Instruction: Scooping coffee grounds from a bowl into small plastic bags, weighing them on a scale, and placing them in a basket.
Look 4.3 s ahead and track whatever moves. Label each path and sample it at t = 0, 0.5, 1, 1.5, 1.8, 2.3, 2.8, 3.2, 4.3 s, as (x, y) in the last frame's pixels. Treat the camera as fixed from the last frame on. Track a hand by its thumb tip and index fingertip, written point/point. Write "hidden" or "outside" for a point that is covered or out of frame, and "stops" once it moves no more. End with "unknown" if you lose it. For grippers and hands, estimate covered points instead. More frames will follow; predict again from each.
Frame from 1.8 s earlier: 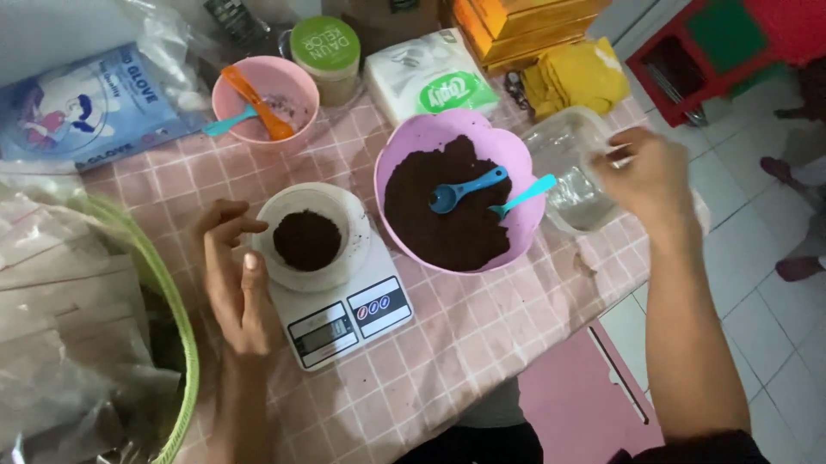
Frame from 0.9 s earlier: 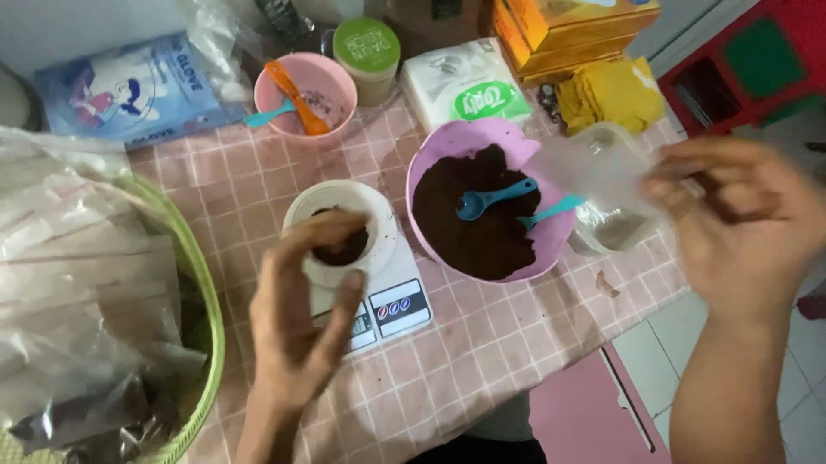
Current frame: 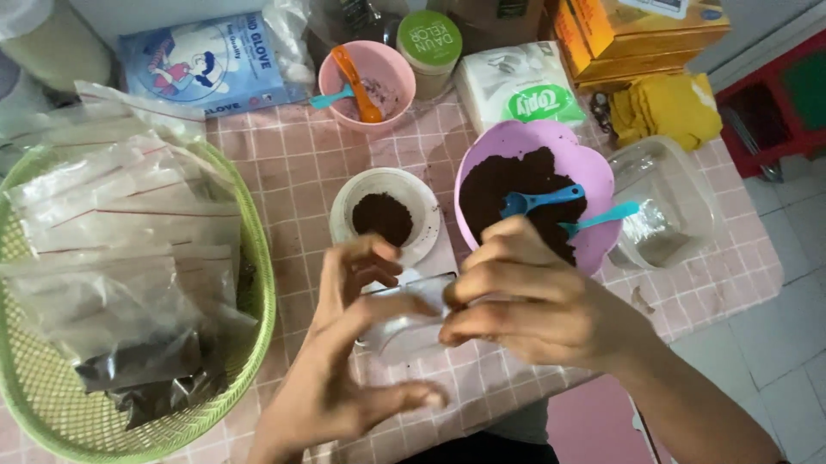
small clear zip bag: (410, 322) (410, 344) (383, 313) (358, 270) (352, 263) (348, 258) stops
turquoise plastic spoon: (599, 219) (599, 219) (599, 219) (605, 226) (580, 227) (426, 231) (413, 245) (422, 236) (430, 219)
left hand: (446, 400)/(428, 311) (446, 408)/(393, 332) (416, 320)/(378, 266) (390, 278)/(339, 228) (382, 265)/(333, 219) (374, 263)/(323, 211) (379, 264)/(331, 215) (381, 264)/(331, 213) (372, 262)/(320, 210)
right hand: (464, 333)/(440, 327) (472, 354)/(450, 362) (617, 199)/(656, 176) (615, 216)/(606, 215) (625, 238)/(605, 229) (447, 252)/(436, 232) (427, 248)/(412, 237) (447, 243)/(432, 232) (441, 228)/(434, 219)

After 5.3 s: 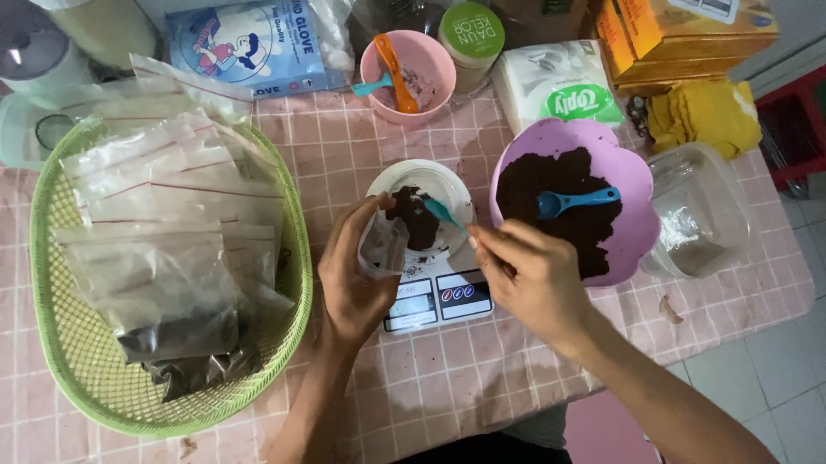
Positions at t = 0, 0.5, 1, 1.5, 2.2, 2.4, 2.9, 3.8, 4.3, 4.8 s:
turquoise plastic spoon: (453, 220) (440, 244) (459, 230) (441, 256) (463, 219) (447, 210) (431, 227) (442, 252) (435, 236) (442, 253)
left hand: (397, 247)/(384, 197) (405, 245)/(384, 197) (410, 247)/(370, 193) (410, 255)/(372, 195) (397, 239)/(359, 190) (396, 239)/(375, 195) (393, 239)/(391, 195) (396, 248)/(390, 194) (407, 245)/(384, 201) (408, 250)/(380, 209)
right hand: (472, 245)/(463, 239) (455, 253)/(442, 243) (480, 244)/(469, 230) (459, 264)/(446, 256) (477, 236)/(475, 228) (461, 228)/(452, 223) (460, 246)/(447, 241) (462, 270)/(452, 258) (457, 253)/(450, 242) (474, 274)/(462, 256)

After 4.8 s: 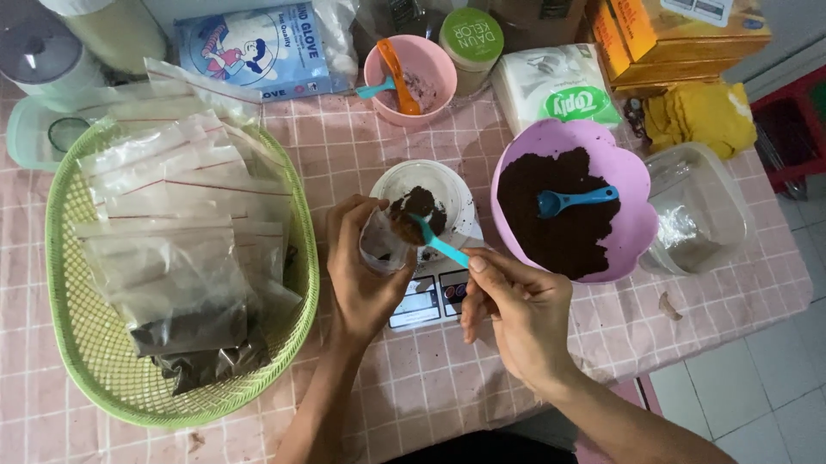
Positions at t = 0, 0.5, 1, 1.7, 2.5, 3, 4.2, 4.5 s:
small clear zip bag: (385, 240) (384, 244) (375, 227) (384, 220) (541, 194) (579, 186) (569, 183) (573, 189)
turquoise plastic spoon: (444, 247) (398, 262) (630, 229) (644, 235) (767, 235) stops
clear plastic cup: (422, 208) (422, 208) (422, 208) (447, 204) (647, 176) (661, 177) (657, 160) (652, 173)
left hand: (410, 245)/(383, 205) (406, 252)/(381, 206) (400, 220)/(376, 196) (422, 219)/(404, 191) (563, 204)/(554, 151) (600, 208)/(599, 137) (576, 218)/(576, 109) (579, 218)/(580, 107)
right hand: (475, 267)/(464, 251) (421, 278)/(410, 254) (633, 221)/(630, 218) (624, 234)/(673, 192) (641, 238)/(686, 120) (662, 244)/(693, 119) (658, 224)/(703, 102) (651, 238)/(702, 112)

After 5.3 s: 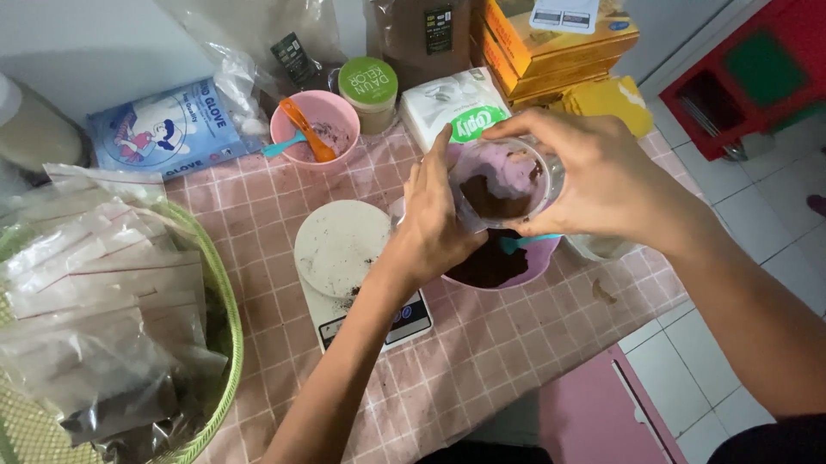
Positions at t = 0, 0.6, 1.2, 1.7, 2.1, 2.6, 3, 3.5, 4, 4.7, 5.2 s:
small clear zip bag: (462, 213) (463, 212) (454, 213) (455, 218) (451, 215) (446, 210) (438, 209) (331, 258) (274, 277) (334, 269) (353, 270)
clear plastic cup: (503, 182) (492, 183) (482, 185) (483, 186) (482, 189) (474, 187) (473, 173) (421, 213) (336, 249) stops
left hand: (497, 229)/(446, 132) (517, 229)/(458, 122) (499, 236)/(457, 140) (497, 241)/(455, 138) (493, 233)/(441, 138) (477, 224)/(433, 140) (473, 225)/(424, 140) (368, 252)/(288, 199) (305, 300)/(217, 223) (337, 261)/(316, 238) (356, 254)/(348, 252)
right hand: (505, 233)/(490, 143) (527, 226)/(480, 120) (538, 194)/(509, 103) (517, 238)/(481, 128) (508, 237)/(474, 143) (506, 214)/(462, 148) (491, 228)/(474, 127) (396, 265)/(423, 171) (342, 286)/(361, 206) (367, 237)/(377, 234) (380, 228)/(392, 228)

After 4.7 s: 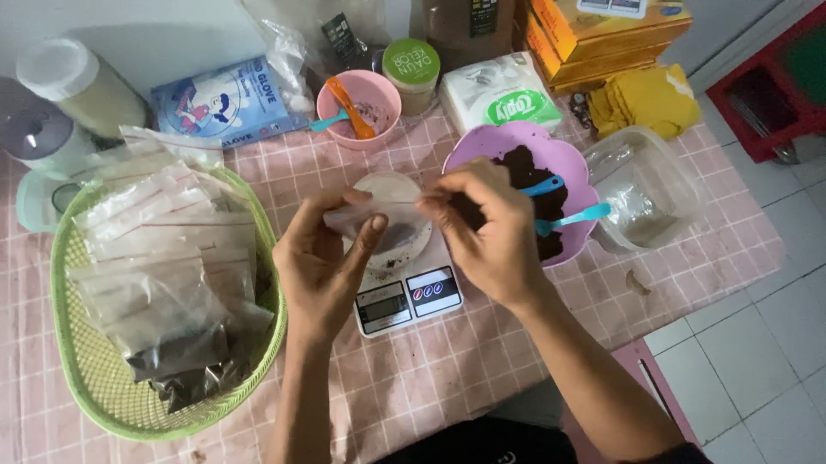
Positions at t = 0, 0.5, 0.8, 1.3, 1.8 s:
small clear zip bag: (383, 228) (403, 228) (403, 225) (378, 232) (198, 311)
left hand: (385, 222)/(367, 199) (407, 212)/(399, 210) (419, 212)/(418, 208) (337, 239)/(326, 244) (114, 312)/(100, 328)
right hand: (418, 198)/(426, 197) (430, 191)/(440, 193) (433, 186)/(430, 195) (411, 183)/(407, 188) (258, 265)/(255, 265)

